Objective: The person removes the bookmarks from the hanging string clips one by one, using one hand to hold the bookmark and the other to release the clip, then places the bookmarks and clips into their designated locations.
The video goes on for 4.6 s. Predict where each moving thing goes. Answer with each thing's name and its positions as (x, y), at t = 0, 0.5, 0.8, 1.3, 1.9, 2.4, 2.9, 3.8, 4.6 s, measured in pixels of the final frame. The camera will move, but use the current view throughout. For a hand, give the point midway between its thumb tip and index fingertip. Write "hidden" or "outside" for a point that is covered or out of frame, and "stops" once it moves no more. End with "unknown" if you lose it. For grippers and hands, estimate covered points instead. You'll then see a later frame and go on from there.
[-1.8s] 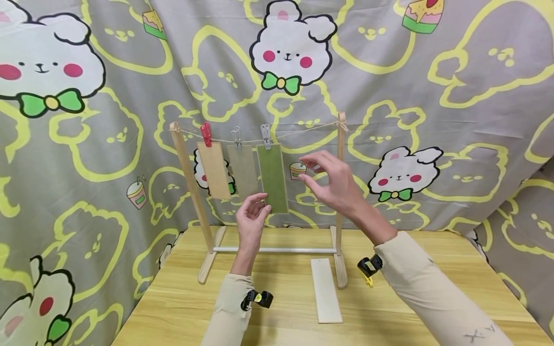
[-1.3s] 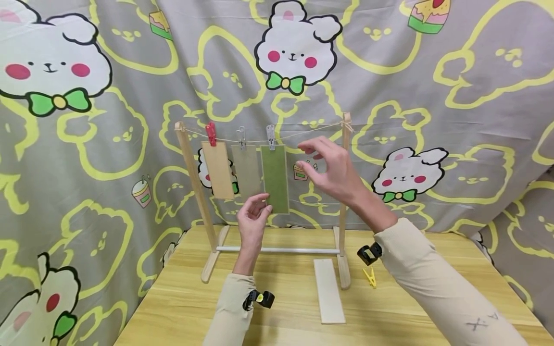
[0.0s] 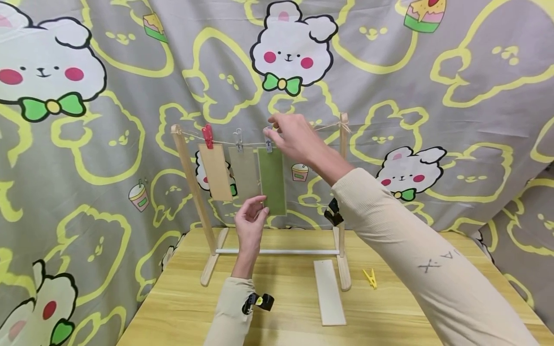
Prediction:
green bookmark: (272, 181) (272, 182) (272, 182) (271, 181) (269, 181) (269, 183) (272, 185) (274, 189) (271, 193)
gray clothespin: (268, 140) (268, 144) (268, 144) (269, 135) (268, 127) (272, 124) (279, 127) (299, 142) (311, 154)
left hand: (267, 205) (267, 205) (266, 205) (266, 204) (263, 205) (263, 208) (266, 210) (267, 216) (262, 219)
right hand: (266, 126) (262, 132) (260, 130) (262, 120) (262, 110) (269, 108) (277, 113) (299, 134) (314, 149)

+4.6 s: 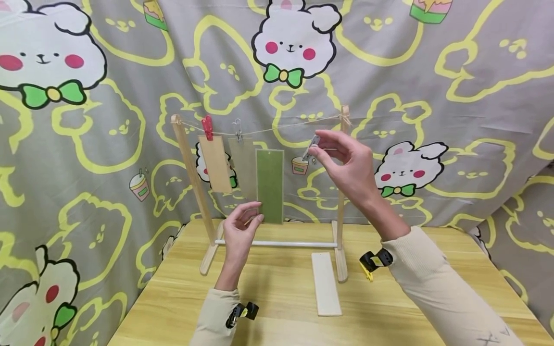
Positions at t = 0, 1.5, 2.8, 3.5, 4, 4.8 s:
green bookmark: (270, 186) (274, 200) (275, 211) (277, 217) (278, 217) (282, 219)
gray clothespin: (311, 148) (347, 186) (378, 216) (388, 226) (397, 226) (412, 227)
left hand: (261, 212) (265, 226) (267, 238) (271, 244) (272, 245) (275, 247)
right hand: (314, 143) (353, 184) (389, 217) (401, 227) (409, 227) (421, 223)

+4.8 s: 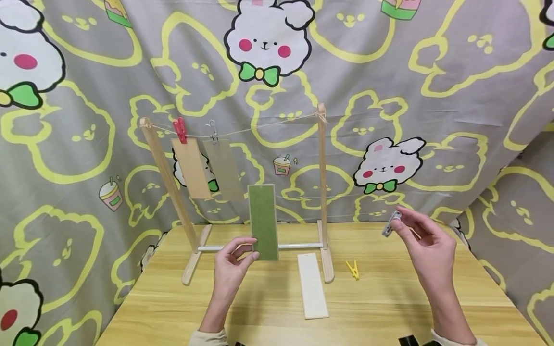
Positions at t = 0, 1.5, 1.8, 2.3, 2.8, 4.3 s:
green bookmark: (263, 222) (267, 232) (270, 235) (275, 242) (277, 251) (281, 271)
gray clothespin: (391, 224) (385, 234) (384, 236) (383, 241) (382, 246) (383, 258)
left hand: (256, 251) (259, 259) (261, 263) (267, 269) (269, 277) (274, 293)
right hand: (400, 219) (388, 228) (386, 229) (384, 233) (383, 236) (384, 249)

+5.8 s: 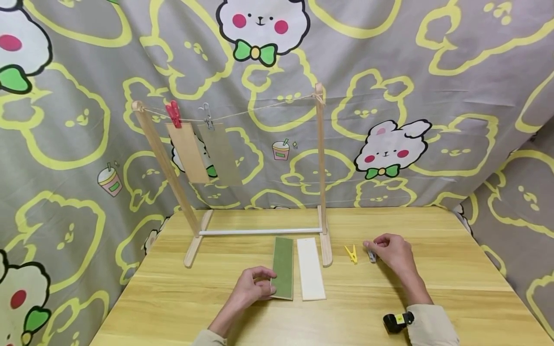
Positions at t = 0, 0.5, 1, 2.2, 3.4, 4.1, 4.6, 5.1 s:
left hand: (276, 288) (277, 288) (273, 288) (270, 251) (247, 233) (236, 227) (234, 223) (222, 211)
right hand: (372, 246) (371, 248) (373, 247) (375, 235) (367, 226) (353, 219) (332, 208) (320, 200)

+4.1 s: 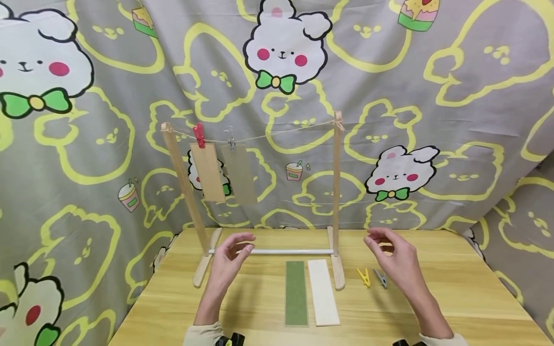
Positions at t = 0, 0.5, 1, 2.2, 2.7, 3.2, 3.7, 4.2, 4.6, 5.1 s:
left hand: (253, 243) (251, 239) (240, 227) (225, 203) (224, 201) (229, 198) stops
right hand: (368, 237) (348, 226) (337, 218) (308, 188) (292, 182) (275, 168) (264, 156) (250, 144) (237, 135) (232, 131)

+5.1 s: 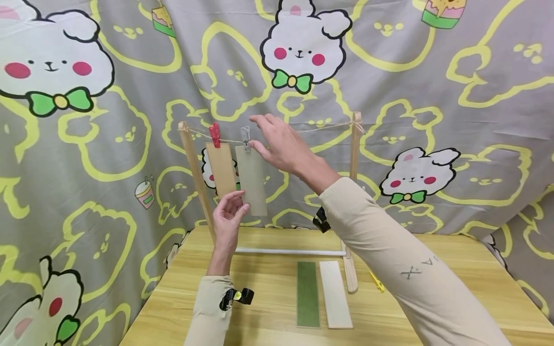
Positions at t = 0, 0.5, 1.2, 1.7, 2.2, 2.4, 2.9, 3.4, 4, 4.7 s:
clear plastic clip: (246, 139) (247, 138) (243, 140) (242, 139) (244, 136) (245, 132) (249, 124) (247, 118) (260, 124) (273, 141)
right hand: (248, 131) (244, 131) (237, 129) (234, 128) (238, 125) (239, 119) (243, 109) (244, 101) (256, 110) (271, 126)

